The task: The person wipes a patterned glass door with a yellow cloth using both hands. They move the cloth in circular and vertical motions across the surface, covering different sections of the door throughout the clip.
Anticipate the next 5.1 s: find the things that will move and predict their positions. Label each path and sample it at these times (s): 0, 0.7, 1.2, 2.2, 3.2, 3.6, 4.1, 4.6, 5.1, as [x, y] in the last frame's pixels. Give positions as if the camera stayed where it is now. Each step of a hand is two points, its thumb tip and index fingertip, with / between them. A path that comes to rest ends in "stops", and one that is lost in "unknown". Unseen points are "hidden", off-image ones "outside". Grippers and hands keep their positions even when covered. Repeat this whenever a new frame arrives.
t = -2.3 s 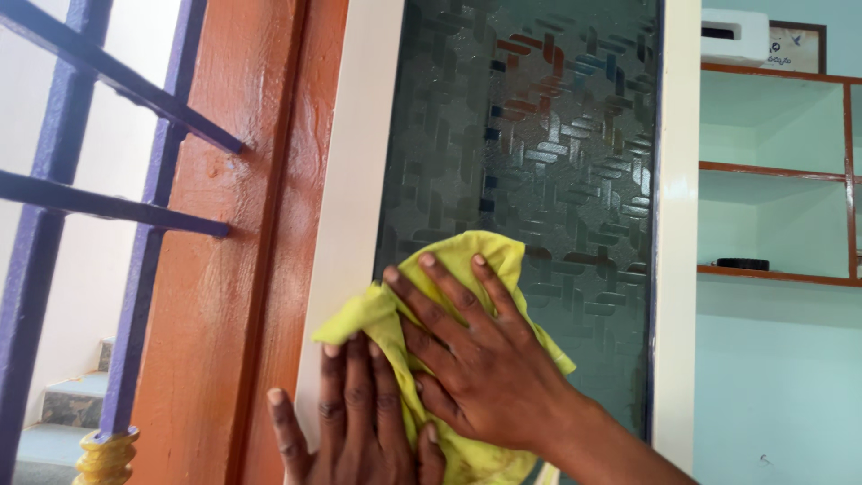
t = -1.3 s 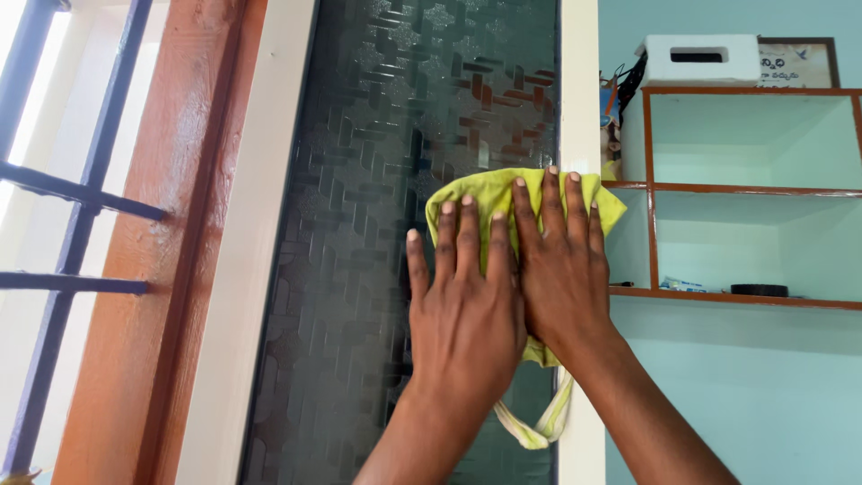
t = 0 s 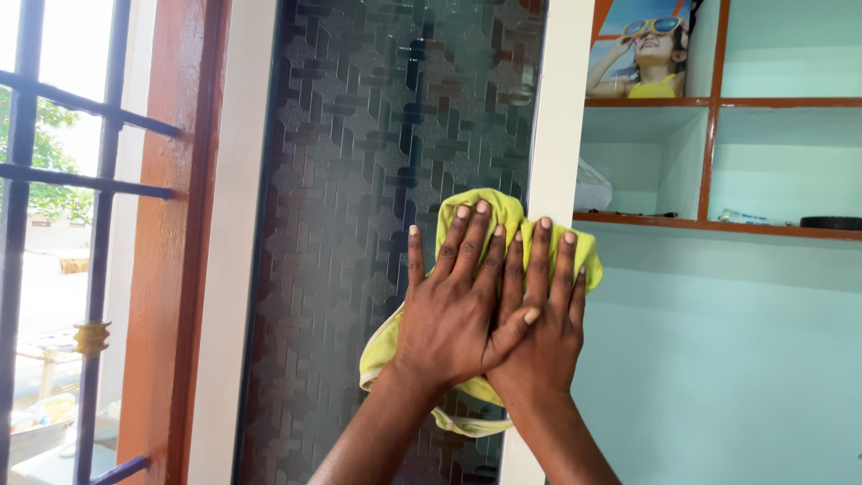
yellow cloth: [482, 294] [420, 353] [302, 250] [242, 224] [214, 362] [211, 442] [278, 352] [404, 287] [426, 358]
left hand: [534, 307]/[494, 231] [430, 342]/[437, 280] [277, 229]/[267, 171] [224, 225]/[190, 167] [190, 369]/[172, 320] [192, 445]/[173, 394] [268, 350]/[256, 299] [391, 290]/[382, 232] [428, 363]/[432, 301]
right hand: [479, 295]/[521, 237] [422, 380]/[453, 323] [294, 270]/[316, 209] [239, 245]/[241, 194] [212, 384]/[226, 329] [203, 467]/[216, 410] [285, 372]/[283, 317] [420, 292]/[434, 248] [450, 358]/[474, 322]

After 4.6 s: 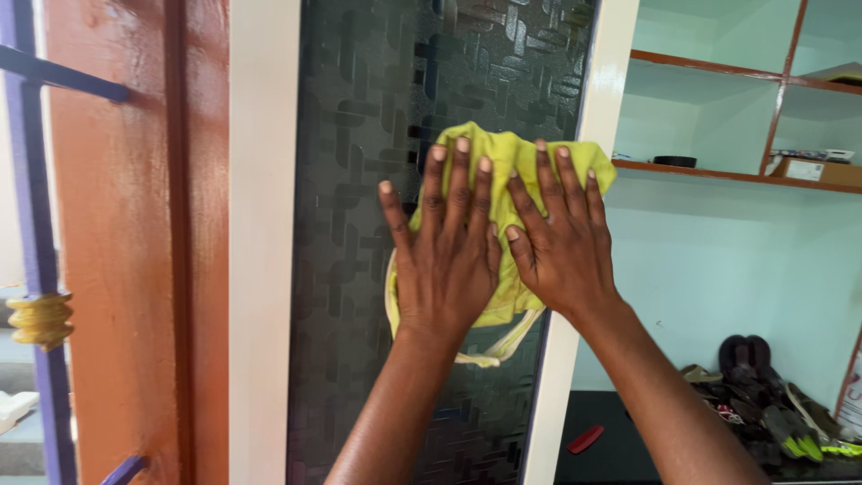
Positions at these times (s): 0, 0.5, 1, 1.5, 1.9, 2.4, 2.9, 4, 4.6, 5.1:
yellow cloth: [496, 222] [510, 290] [500, 364] [489, 428] [484, 472] [464, 484] [354, 473] outside [550, 352] [558, 459]
left hand: [493, 225]/[483, 162] [523, 294]/[527, 234] [523, 371]/[534, 312] [514, 436]/[527, 376] [503, 480]/[513, 420] [463, 479]/[470, 426] outside/[302, 438] outside [523, 386]/[502, 333] outside/[518, 426]
right hand: [508, 226]/[511, 180] [531, 287]/[544, 252] [528, 357]/[547, 322] [518, 424]/[538, 396] [507, 482]/[529, 444] outside/[508, 446] outside/[363, 434] outside [551, 347]/[562, 298] [560, 445]/[586, 397]

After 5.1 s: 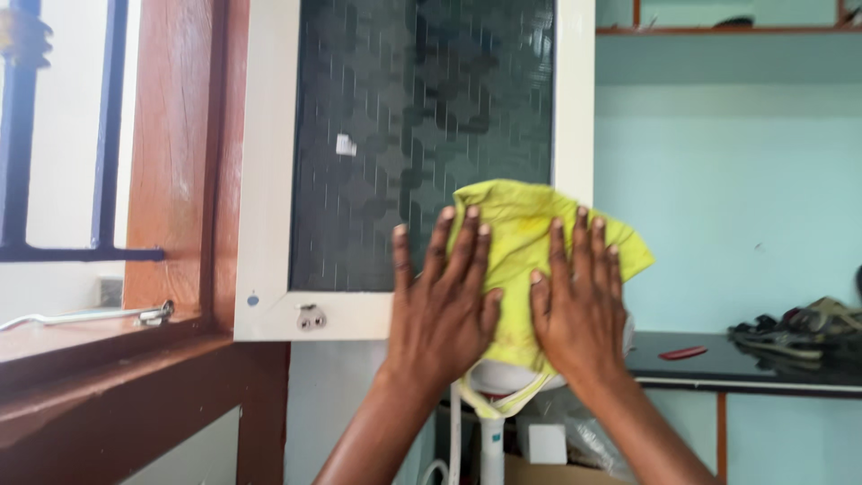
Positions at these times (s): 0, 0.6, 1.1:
yellow cloth: [528, 269] [431, 257] [360, 213]
left hand: [497, 282]/[478, 220] [398, 268]/[373, 204] [326, 221]/[308, 148]
right hand: [535, 269]/[556, 217] [427, 275]/[447, 223] [350, 233]/[369, 177]

